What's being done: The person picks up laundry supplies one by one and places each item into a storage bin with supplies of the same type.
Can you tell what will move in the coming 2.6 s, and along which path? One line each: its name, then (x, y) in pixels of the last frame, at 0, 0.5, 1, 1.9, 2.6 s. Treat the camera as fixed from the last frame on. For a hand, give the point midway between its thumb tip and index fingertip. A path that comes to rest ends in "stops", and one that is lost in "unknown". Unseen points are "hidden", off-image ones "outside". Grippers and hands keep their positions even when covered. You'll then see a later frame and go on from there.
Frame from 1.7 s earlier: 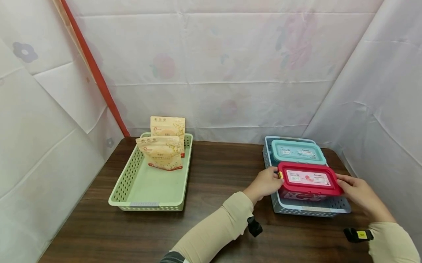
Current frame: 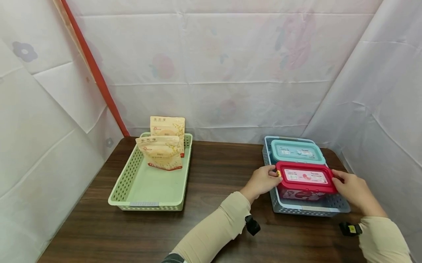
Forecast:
left hand: (275, 174) (274, 172) (274, 170) (264, 161) unknown
right hand: (329, 176) (328, 173) (326, 171) (310, 165) unknown

